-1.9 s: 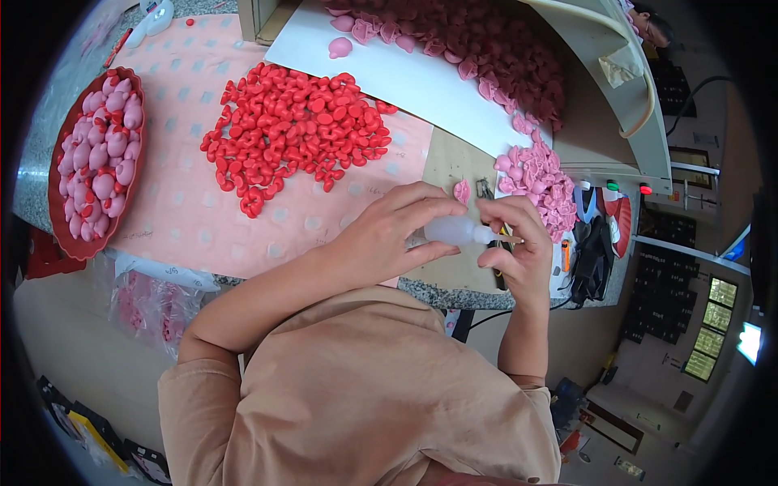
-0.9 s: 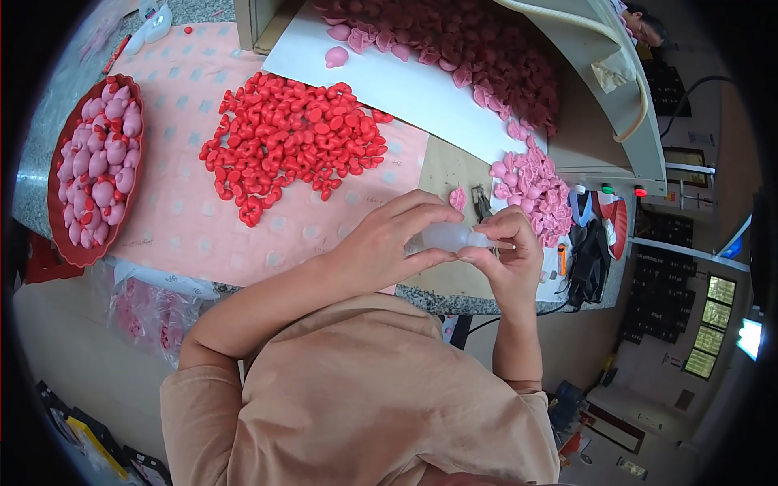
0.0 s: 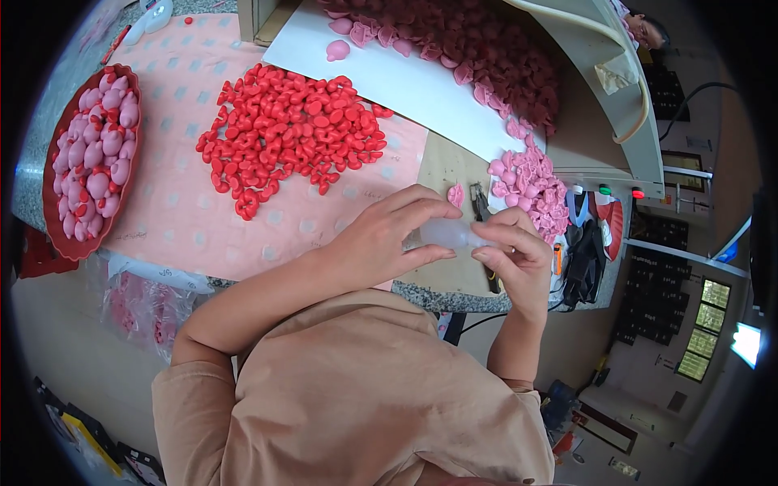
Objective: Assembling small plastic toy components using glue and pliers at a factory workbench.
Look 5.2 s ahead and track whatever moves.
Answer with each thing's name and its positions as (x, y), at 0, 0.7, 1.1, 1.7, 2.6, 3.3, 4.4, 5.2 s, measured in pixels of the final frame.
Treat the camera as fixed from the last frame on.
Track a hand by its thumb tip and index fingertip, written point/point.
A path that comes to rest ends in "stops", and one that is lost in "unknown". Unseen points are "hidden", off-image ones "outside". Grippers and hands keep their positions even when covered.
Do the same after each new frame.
small translucent glue bottle: (444, 233) (446, 232) (441, 229) (431, 230) (426, 233) (426, 237) (435, 243) (432, 242)
glue bottle nozzle cap: (483, 239) (505, 234) (505, 227) (491, 229) (460, 240) (456, 243) (452, 244) (449, 244)
left hand: (441, 256)/(453, 215) (444, 253)/(454, 215) (440, 253)/(449, 211) (431, 253)/(438, 217) (422, 253)/(439, 215) (427, 254)/(432, 231) stops
right hand: (466, 261)/(481, 233) (501, 240)/(498, 223) (522, 220)/(499, 217) (506, 230)/(485, 220) (471, 242)/(457, 231) (453, 251)/(457, 231) (447, 257)/(454, 233) (446, 259)/(451, 238)

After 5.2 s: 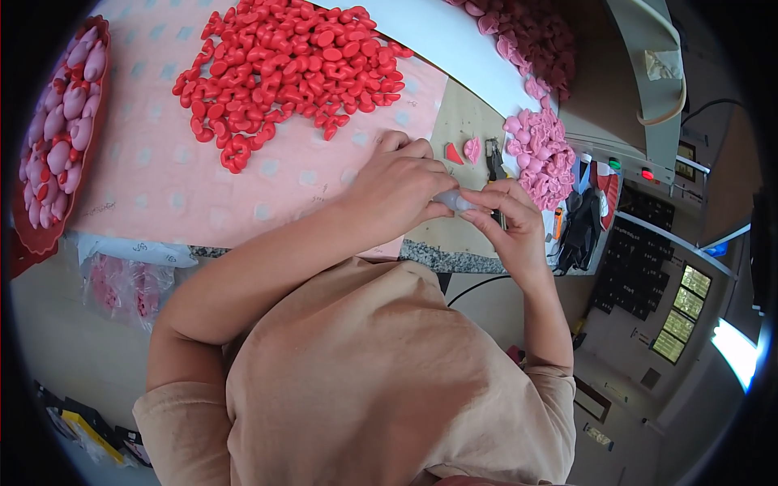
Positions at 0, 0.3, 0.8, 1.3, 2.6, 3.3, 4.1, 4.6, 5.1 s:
small translucent glue bottle: (445, 199) (446, 197) (451, 201) (445, 196) (495, 186) (494, 178) (493, 192) (504, 180) (536, 240)
glue bottle nozzle cap: (466, 203) (467, 201) (475, 206) (468, 201) (521, 180) (520, 170) (540, 197) (552, 199) (579, 243)
left hand: (442, 213)/(449, 191) (441, 211)/(450, 189) (441, 213)/(449, 192) (442, 210)/(445, 189) (509, 216)/(505, 175) (514, 203)/(514, 166) (472, 189)/(470, 161) (468, 171)/(476, 144) (495, 208)/(501, 185)
right hand: (462, 219)/(468, 197) (460, 215)/(468, 193) (461, 218)/(467, 196) (462, 214)/(463, 193) (513, 195)/(517, 179) (524, 177)/(510, 152) (512, 183)/(488, 142) (515, 180)/(497, 134) (537, 215)/(511, 179)

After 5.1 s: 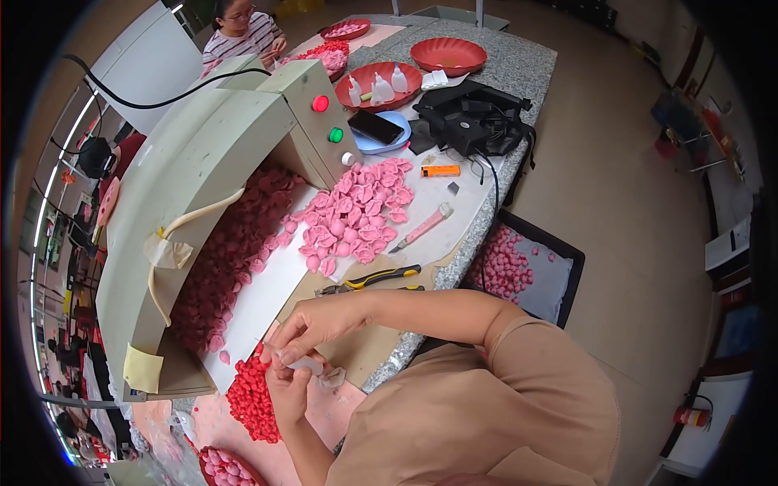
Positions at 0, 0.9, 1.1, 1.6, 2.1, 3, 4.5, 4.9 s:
small translucent glue bottle: (305, 364) (330, 368) (322, 373) (312, 370) (297, 324) stops
glue bottle nozzle cap: (286, 356) (318, 358) (310, 364) (322, 354) (297, 316) (287, 323) stops
yellow and black pliers: (365, 283) (365, 283) (365, 283) (365, 283) (360, 285) (385, 228) (297, 414) (153, 482)
left hand: (305, 365)/(303, 346) (347, 371)/(345, 349) (342, 375)/(336, 360) (335, 369)/(321, 350) (311, 324)/(299, 315) (226, 420)/(238, 414) (322, 444)/(309, 432) outside/(159, 480)
right hand: (288, 364)/(276, 368) (322, 368)/(321, 366) (315, 375)/(315, 371) (328, 348)/(313, 344) (375, 289)/(375, 285) (408, 248)/(367, 235) (387, 415)/(349, 391) (394, 331)/(375, 324)

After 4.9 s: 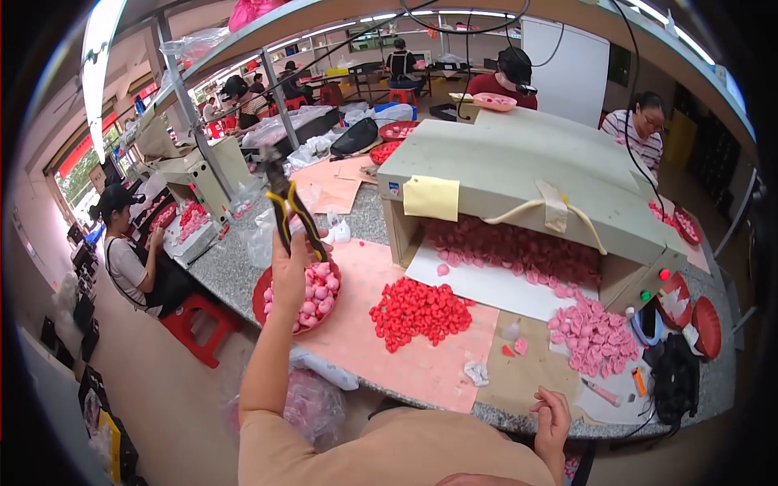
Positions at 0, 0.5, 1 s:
yellow and black pliers: (287, 204) (409, 119) (448, 127)
left hand: (299, 233)/(297, 214) (409, 133)/(403, 116) (438, 139)/(433, 123)
right hand: (542, 408)/(540, 392) (555, 378)/(553, 362) (555, 378)/(556, 361)

